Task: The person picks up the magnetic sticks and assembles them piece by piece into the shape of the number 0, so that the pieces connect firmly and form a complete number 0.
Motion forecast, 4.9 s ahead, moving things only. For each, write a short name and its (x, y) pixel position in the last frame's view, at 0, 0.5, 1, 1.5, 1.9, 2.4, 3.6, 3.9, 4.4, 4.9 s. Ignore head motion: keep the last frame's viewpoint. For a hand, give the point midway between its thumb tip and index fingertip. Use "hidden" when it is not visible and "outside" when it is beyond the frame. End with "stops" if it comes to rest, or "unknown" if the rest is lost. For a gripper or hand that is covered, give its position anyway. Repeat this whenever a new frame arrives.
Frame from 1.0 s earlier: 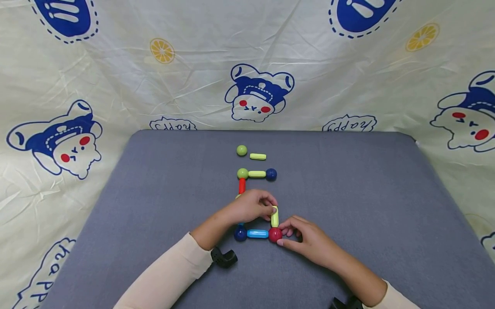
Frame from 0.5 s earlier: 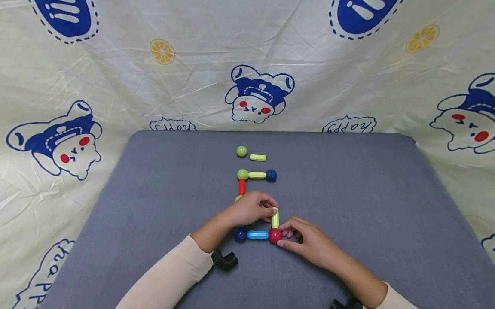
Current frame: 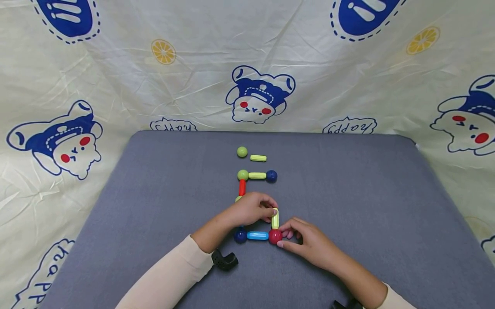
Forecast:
green magnetic ball: (242, 152) (242, 152) (242, 152) (242, 152) (242, 152) (243, 152) (240, 157) (240, 155) (247, 157) (257, 167)
left hand: (285, 210) (281, 197) (272, 176) (258, 161) (254, 155) (252, 152) (252, 156) (253, 154) (258, 155) (267, 167)

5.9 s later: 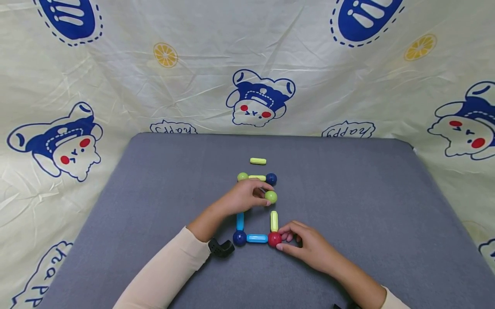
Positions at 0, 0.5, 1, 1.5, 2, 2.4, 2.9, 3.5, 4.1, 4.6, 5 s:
left hand: (281, 196) (281, 202) (281, 204) (281, 204) (277, 192) (267, 179) (253, 190) (254, 203) stops
right hand: (284, 238) (284, 239) (284, 238) (284, 238) (284, 238) (284, 238) (284, 238) (284, 239) (287, 231) (287, 202) (284, 179)

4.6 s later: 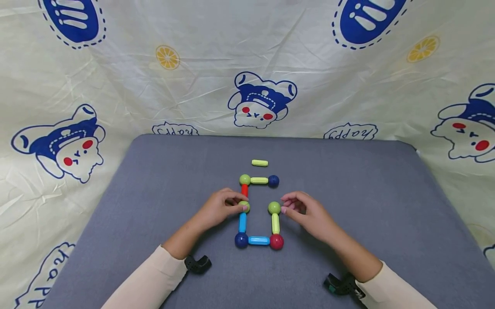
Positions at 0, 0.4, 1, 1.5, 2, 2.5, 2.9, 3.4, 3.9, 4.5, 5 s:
light green magnetic stick: (260, 163) (260, 163) (260, 163) (260, 162) (262, 163) (270, 161) (273, 159) (275, 161) (276, 171) (273, 186) (272, 190)
right hand: (289, 205) (285, 181) (276, 166) (271, 162) (273, 164) (281, 161) (283, 160) (283, 161) (284, 171) (282, 182) (281, 188)

